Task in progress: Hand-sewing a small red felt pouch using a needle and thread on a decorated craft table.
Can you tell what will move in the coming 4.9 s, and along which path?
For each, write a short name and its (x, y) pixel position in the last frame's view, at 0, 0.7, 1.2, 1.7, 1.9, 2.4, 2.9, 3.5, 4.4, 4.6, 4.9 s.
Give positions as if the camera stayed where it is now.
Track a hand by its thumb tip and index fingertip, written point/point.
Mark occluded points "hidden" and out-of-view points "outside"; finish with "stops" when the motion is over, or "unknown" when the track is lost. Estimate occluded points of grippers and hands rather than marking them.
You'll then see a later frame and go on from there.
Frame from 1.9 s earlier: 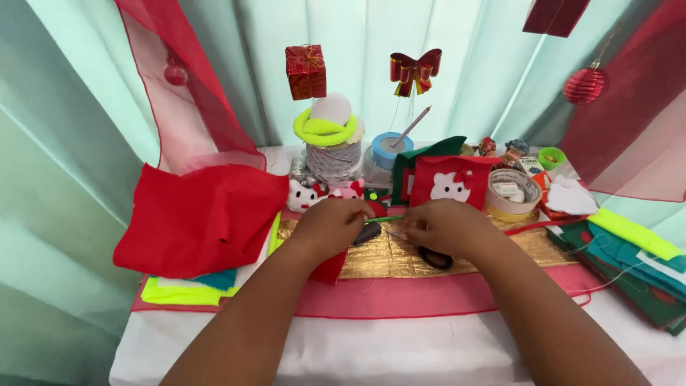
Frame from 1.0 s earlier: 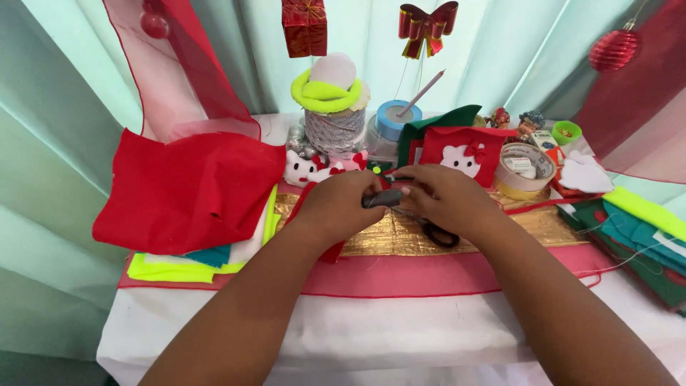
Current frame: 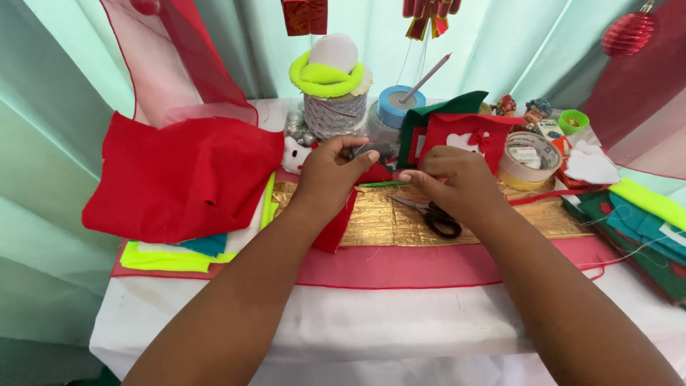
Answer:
dark grey thread spool: (362, 153) (392, 171) (409, 157) (401, 166) (397, 160) (405, 175) (396, 194) (409, 179) (368, 142) (364, 139) (406, 163)
left hand: (375, 154)/(367, 142) (373, 155)/(376, 158) (397, 180)/(399, 181) (400, 179)/(395, 156) (394, 175)/(388, 154) (398, 189)/(398, 163) (393, 200)/(396, 189) (400, 192)/(406, 163) (368, 154)/(359, 138) (363, 153)/(356, 134) (396, 177)/(395, 151)
right hand: (405, 173)/(423, 188) (398, 178)/(398, 157) (426, 149)/(426, 139) (422, 150)/(424, 151) (426, 154)/(432, 156) (420, 153)/(423, 158) (547, 132)/(519, 165) (425, 187)/(439, 124) (565, 121)/(556, 137) (620, 118)/(615, 126) (459, 166)/(470, 134)

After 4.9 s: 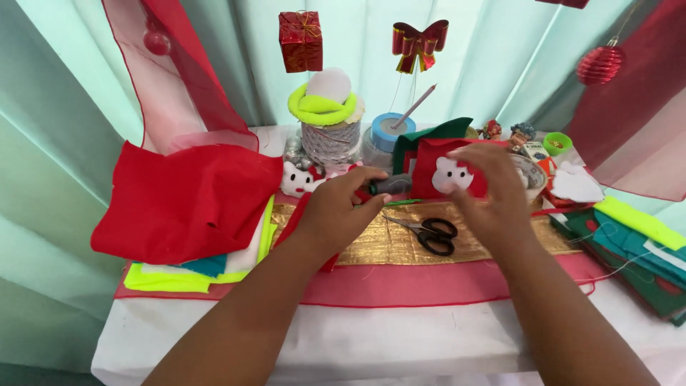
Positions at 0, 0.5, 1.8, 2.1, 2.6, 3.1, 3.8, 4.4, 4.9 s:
dark grey thread spool: (391, 184) (401, 199) (361, 222) stops
small red felt pouch piece: (302, 223) (302, 223) (314, 238) (322, 221) (401, 202) (423, 190) (429, 189) (428, 183) (402, 192)
white Hello Kitty felt head: (321, 187) (321, 187) (321, 187) (325, 190) (330, 194) (335, 198) (323, 195) (320, 189) (320, 189)
left hand: (385, 197)/(384, 174) (393, 209)/(399, 187) (312, 227)/(294, 198) (333, 199)/(334, 186) (360, 171)/(364, 174) (341, 217)/(332, 195) (317, 194)/(324, 177) (317, 173)/(320, 166) (388, 189)/(395, 168)
right hand: (443, 187)/(452, 156) (420, 190)/(419, 182) (458, 179)/(455, 173) (451, 183)/(446, 179) (413, 198)/(416, 191) (439, 185)/(442, 188) (441, 182)/(445, 184) (447, 179)/(447, 183) (425, 153)/(413, 158)

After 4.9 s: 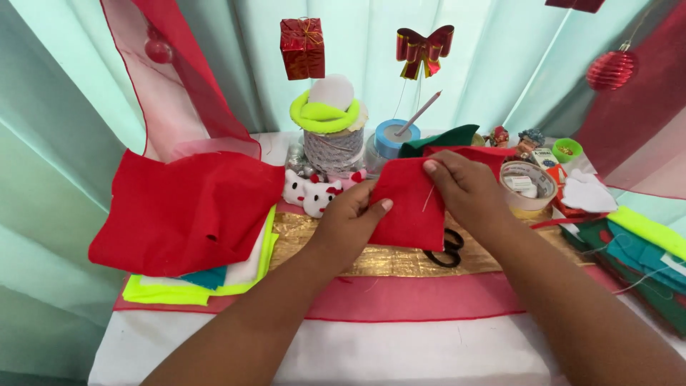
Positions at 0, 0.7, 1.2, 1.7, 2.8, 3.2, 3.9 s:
dark grey thread spool: (366, 232) (366, 232) (366, 232) (366, 232) (432, 173) (422, 188) (386, 186)
small red felt pouch piece: (408, 204) (405, 194) (396, 182) (356, 160) (347, 214) (358, 236) (358, 236)
sewing needle with white thread: (428, 198) (444, 191) (456, 185) (451, 189) hidden hidden hidden
left hand: (394, 200)/(401, 178) (384, 201)/(387, 179) (376, 187)/(382, 166) (335, 161)/(331, 146) (335, 200)/(324, 162) (347, 182)/(359, 155) (377, 192)/(376, 178)
right hand: (432, 163)/(419, 167) (424, 195)/(434, 171) (449, 160)/(447, 164) (443, 174)/(451, 193) (452, 182)/(435, 175) (434, 185)/(422, 191) (449, 169)/(452, 184)

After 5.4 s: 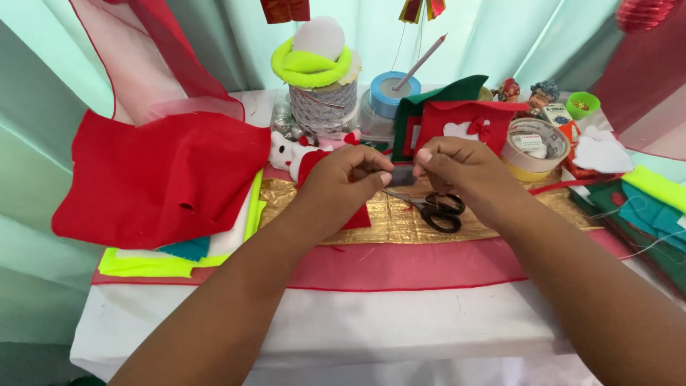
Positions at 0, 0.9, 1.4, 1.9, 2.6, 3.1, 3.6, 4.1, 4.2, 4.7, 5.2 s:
dark grey thread spool: (399, 176) (387, 181) (381, 162) (400, 213) (372, 139) (374, 143) (363, 134) (354, 160) (366, 169) (358, 163) (313, 140)
black-handled scissors: (432, 208) (432, 208) (432, 208) (432, 208) (432, 208) (432, 208) (437, 201) (442, 193) (423, 196) (405, 186) (369, 149)
left hand: (386, 179)/(391, 166) (379, 183)/(383, 171) (375, 163)/(374, 152) (395, 198)/(398, 188) (358, 146)/(359, 126) (355, 144)/(363, 123) (358, 145)/(354, 119) (376, 183)/(371, 163) (398, 190)/(383, 172) (389, 174)/(375, 167) (346, 145)/(332, 136)
right hand: (421, 152)/(417, 170) (412, 175)/(406, 181) (409, 184)/(403, 187) (419, 156)/(408, 160) (415, 174)/(412, 157) (407, 176)/(406, 169) (405, 193)/(409, 185) (436, 144)/(424, 137) (427, 145)/(419, 138) (492, 99)/(488, 102) (450, 201)/(451, 192)

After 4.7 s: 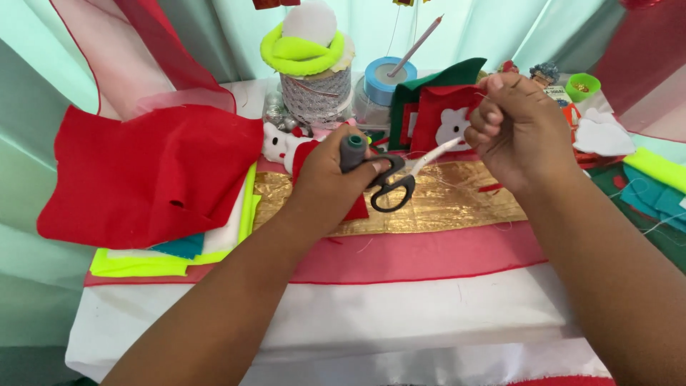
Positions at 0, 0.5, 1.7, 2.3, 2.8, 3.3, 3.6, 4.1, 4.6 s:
dark grey thread spool: (353, 152) (304, 129) (362, 167) (383, 185) (374, 163) (363, 157) (365, 165) (361, 181) (363, 183)
black-handled scissors: (402, 175) (364, 137) (392, 198) (404, 209) stops
white thread spool with green core: hidden hidden hidden (538, 134) (538, 134) (538, 134) (538, 134) (515, 119) (492, 103)
small labelled white thread spool: (525, 128) (525, 128) (525, 128) (538, 101) (599, 59) (504, 112) (503, 130) (502, 167) (502, 167)
left hand: (384, 164)/(370, 156) (339, 134)/(325, 126) (380, 183)/(379, 168) (388, 199)/(391, 164) (375, 171)/(374, 159) (362, 162)/(359, 150) (364, 179)/(373, 145) (356, 188)/(364, 162) (388, 171)/(392, 145)
right hand: (489, 82)/(486, 86) (447, 190)/(448, 180) (567, 87)/(550, 68) (535, 106)/(538, 97) (595, 67)/(604, 65) (501, 84)/(501, 112) (579, 52)/(537, 130) (505, 129)/(512, 125) (507, 98)/(522, 76)

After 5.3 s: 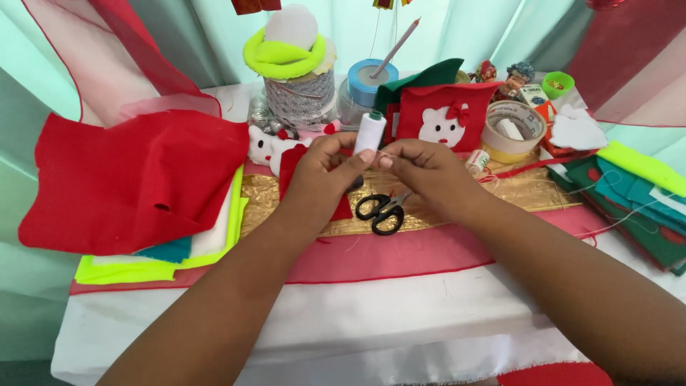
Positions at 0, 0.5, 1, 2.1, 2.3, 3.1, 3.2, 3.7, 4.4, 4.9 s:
white thread spool with green core: (369, 135) (336, 109) (351, 126) (389, 177) (362, 143) (367, 154) (364, 146) (344, 165) (339, 169) (337, 168)
thin red strip: (520, 169) (520, 169) (520, 169) (520, 169) (520, 169) (520, 169) (520, 169) (520, 169) (574, 123) (606, 95)
left hand: (372, 153)/(366, 138) (340, 132)/(334, 116) (352, 144)/(340, 122) (375, 175)/(379, 161) (358, 149)/(345, 136) (362, 156)/(356, 142) (356, 153)/(351, 139) (339, 171)/(352, 155) (332, 166)/(340, 153) (345, 166)/(347, 152)
right hand: (381, 156)/(372, 160) (510, 102)/(485, 80) (385, 163)/(377, 177) (406, 149)/(403, 162) (391, 185)/(388, 193) (392, 166)/(386, 175) (414, 136)/(406, 145) (427, 208)/(421, 207) (464, 181)/(449, 166) outside/(677, 38)

